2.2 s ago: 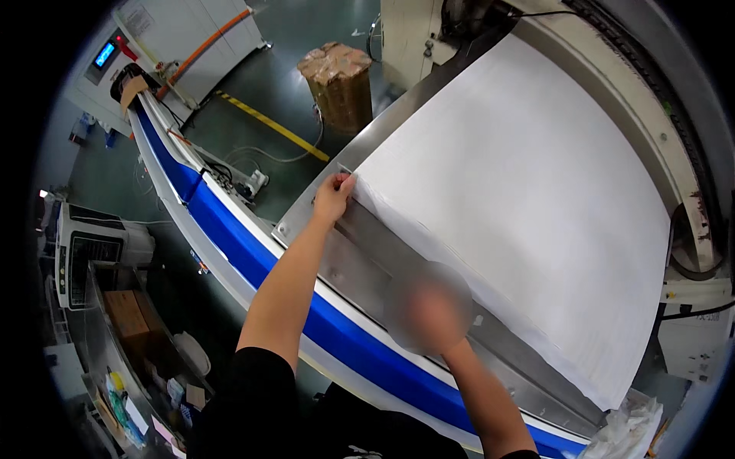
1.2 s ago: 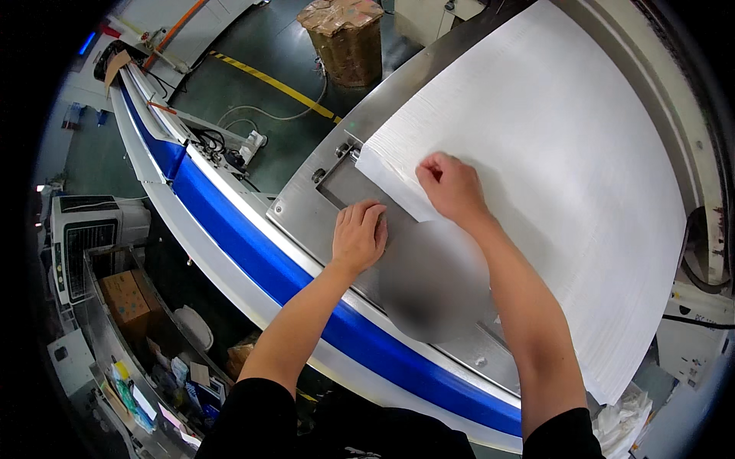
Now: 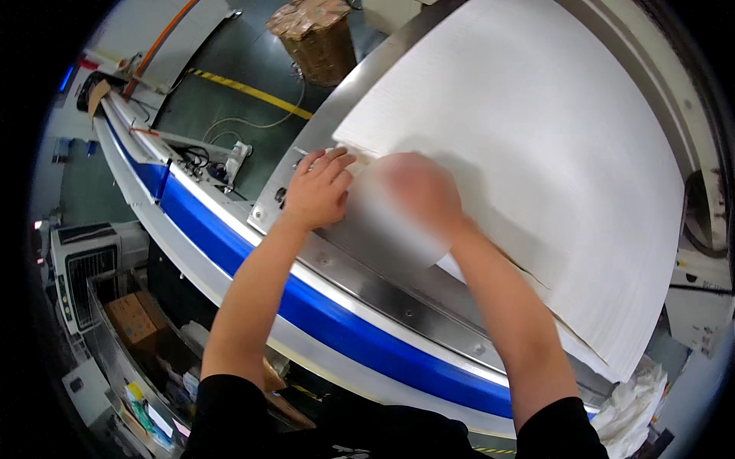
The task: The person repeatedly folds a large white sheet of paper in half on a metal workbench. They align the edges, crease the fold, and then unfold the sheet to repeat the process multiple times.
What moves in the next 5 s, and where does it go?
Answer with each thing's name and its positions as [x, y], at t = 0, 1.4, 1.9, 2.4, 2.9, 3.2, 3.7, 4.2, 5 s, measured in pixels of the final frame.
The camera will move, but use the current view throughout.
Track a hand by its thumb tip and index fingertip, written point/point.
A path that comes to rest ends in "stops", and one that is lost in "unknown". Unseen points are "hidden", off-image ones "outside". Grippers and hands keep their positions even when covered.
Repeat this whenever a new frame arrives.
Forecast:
bundle of folded white paper: [442, 229] [538, 322] [540, 363] [464, 392] [449, 385] [429, 371] [186, 211] stops
left hand: [344, 189]/[350, 172] [282, 141]/[285, 138] [226, 175]/[243, 166] [235, 272]/[234, 268] [208, 234]/[206, 223] [261, 234]/[261, 222] [323, 242]/[323, 220] [387, 237]/[385, 215] [374, 208]/[372, 183]
right hand: [392, 183]/[395, 174] [612, 387]/[615, 380] [617, 417]/[620, 408] [580, 434]/[579, 437] [562, 432]/[565, 429] [553, 430]/[556, 419] [535, 409]/[538, 406] [466, 259]/[466, 257] [393, 136]/[399, 136]

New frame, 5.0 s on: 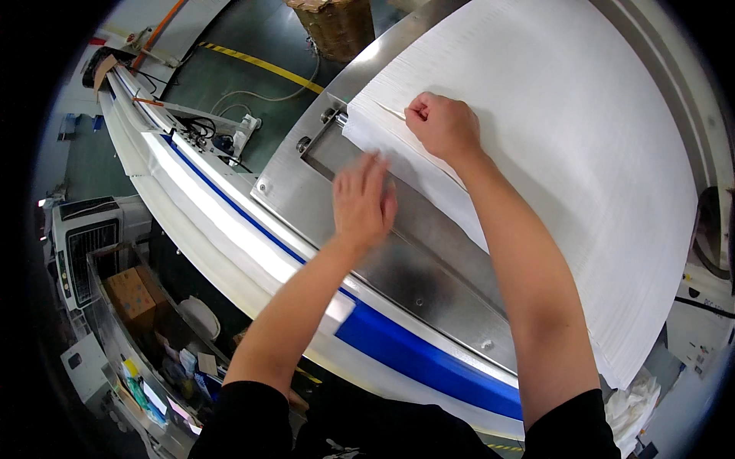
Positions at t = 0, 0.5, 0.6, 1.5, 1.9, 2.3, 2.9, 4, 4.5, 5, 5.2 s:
bundle of folded white paper: hidden [443, 187] [444, 191] [547, 308] [550, 326] [568, 329] [489, 394] [434, 370] [426, 366] [248, 251] [248, 251]
left hand: [388, 188]/[388, 159] [368, 139]/[370, 116] [360, 147]/[362, 127] [314, 116]/[330, 113] [263, 95]/[274, 89] [281, 101]/[295, 97] [211, 229]/[224, 226] [290, 202]/[293, 191] [361, 244]/[360, 230] [375, 198]/[371, 175] [385, 202]/[383, 180]
right hand: [413, 112]/[419, 112] [413, 110]/[419, 110] [413, 111]/[416, 112] [610, 355]/[602, 359] [609, 384]/[608, 383] [617, 400]/[619, 389] [588, 437]/[588, 430] [550, 437]/[553, 428] [540, 412]/[543, 402] [537, 384]/[539, 380] [520, 330]/[522, 325]

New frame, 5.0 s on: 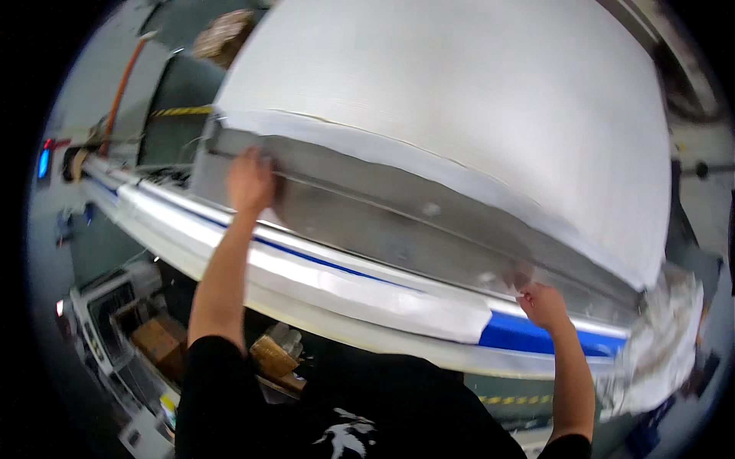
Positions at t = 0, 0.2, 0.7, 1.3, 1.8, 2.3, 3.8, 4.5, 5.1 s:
bundle of folded white paper: hidden hidden hidden [376, 145] [409, 180] [430, 201] [399, 310] [369, 317] [420, 316]
left hand: [266, 164]/[257, 149] [271, 162]/[263, 146] [277, 165]/[267, 146] [241, 124]/[231, 105] [239, 137]/[239, 122] [228, 131]/[239, 119] [159, 230]/[171, 220] [181, 227]/[178, 227] [350, 227]/[360, 214]
right hand: [520, 301]/[523, 295] [440, 230]/[446, 226] [257, 93]/[262, 92] [261, 90]/[268, 88] [260, 114]/[270, 112] [587, 229]/[582, 241] [630, 353]/[629, 344] [605, 363]/[605, 365] [593, 364]/[593, 359]

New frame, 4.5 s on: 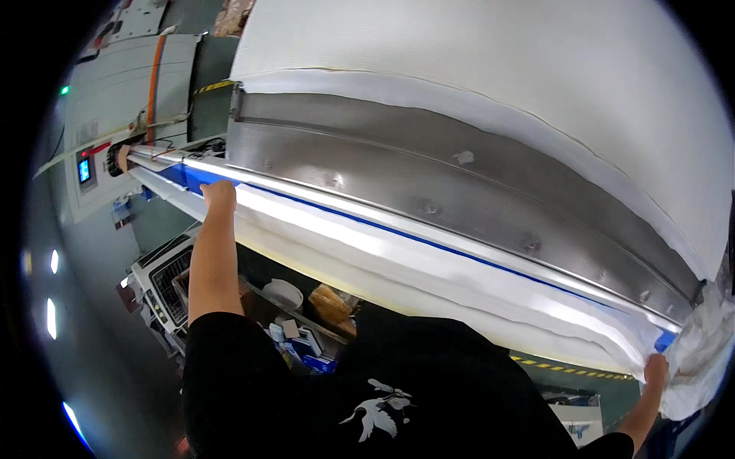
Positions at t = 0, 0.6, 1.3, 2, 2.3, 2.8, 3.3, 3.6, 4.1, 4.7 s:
bundle of folded white paper: [425, 266] [475, 270] [427, 267] [285, 215] [285, 215] [285, 215] [285, 215] [285, 215] hidden hidden
bundle of folded white paper: hidden hidden hidden hidden hidden hidden hidden [317, 76] [397, 92] [543, 151]
left hand: [225, 190]/[223, 190] [384, 178]/[393, 164] [562, 313]/[545, 306] [307, 117]/[298, 104] [315, 118]/[304, 103] [320, 118]/[306, 102] [273, 87]/[255, 70] [265, 85]/[254, 67] [256, 106]/[255, 88] [244, 86]/[249, 82]
right hand: [649, 360]/[649, 361] [638, 359]/[639, 352] [599, 363]/[603, 346] [596, 288]/[598, 288] [459, 148]/[464, 144] [273, 54]/[281, 51] [278, 48]/[284, 45] [279, 46]/[285, 43] [331, 81]/[346, 79] [684, 224]/[678, 238]

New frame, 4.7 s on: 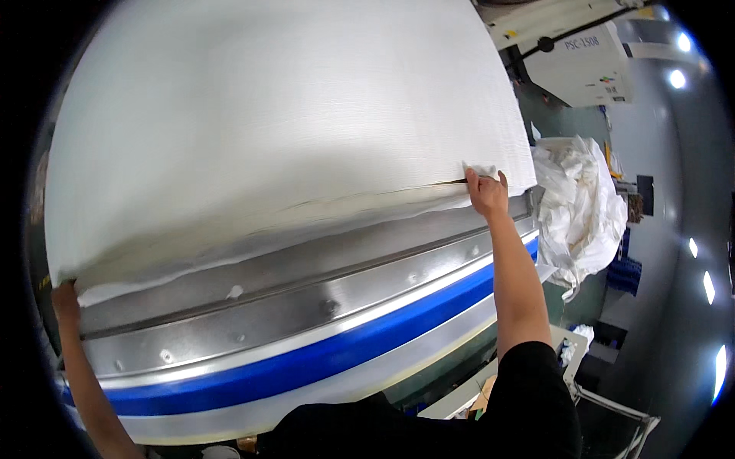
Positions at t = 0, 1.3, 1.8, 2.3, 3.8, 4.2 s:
bundle of folded white paper: [304, 224] [314, 346] [316, 362] [318, 350] [297, 367] [241, 385]
left hand: [70, 285]/[71, 278] [91, 401]/[92, 389] [130, 413]/[129, 410] [110, 361]/[104, 348] [412, 322]/[394, 324] [153, 291]/[150, 281]
right hand: [475, 174]/[478, 186] [563, 245]/[557, 236] [540, 272]/[541, 272] [540, 279]/[542, 278] [479, 320]/[471, 308] [460, 298]/[463, 293]

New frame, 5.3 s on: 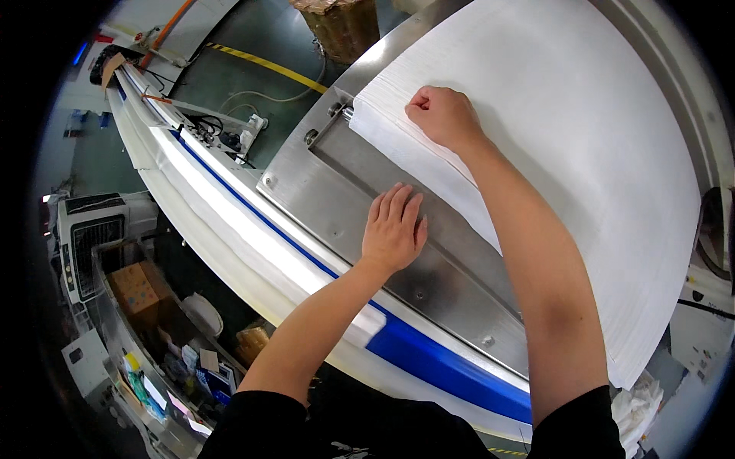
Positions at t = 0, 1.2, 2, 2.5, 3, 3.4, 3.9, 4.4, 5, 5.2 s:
bundle of folded white paper: hidden [526, 265] [558, 324] [579, 330] [498, 389] [466, 385] [450, 372] [447, 371] [457, 378] [433, 371]
left hand: [422, 220]/[419, 195] [344, 145]/[368, 123] [293, 88]/[289, 88] [294, 91]/[305, 86] [210, 221]/[222, 215] [228, 238]/[226, 235] [252, 202]/[253, 187] [498, 359]/[511, 355] [534, 414]/[514, 409] [545, 394]/[537, 386]
right hand: [414, 107]/[417, 108] [557, 284]/[556, 285] [614, 388]/[615, 384] [625, 408]/[628, 398] [590, 439]/[590, 433] [571, 443]/[570, 444] [564, 441]/[564, 441] [565, 437]/[563, 435] [540, 443]/[541, 433] [531, 433]/[532, 423]

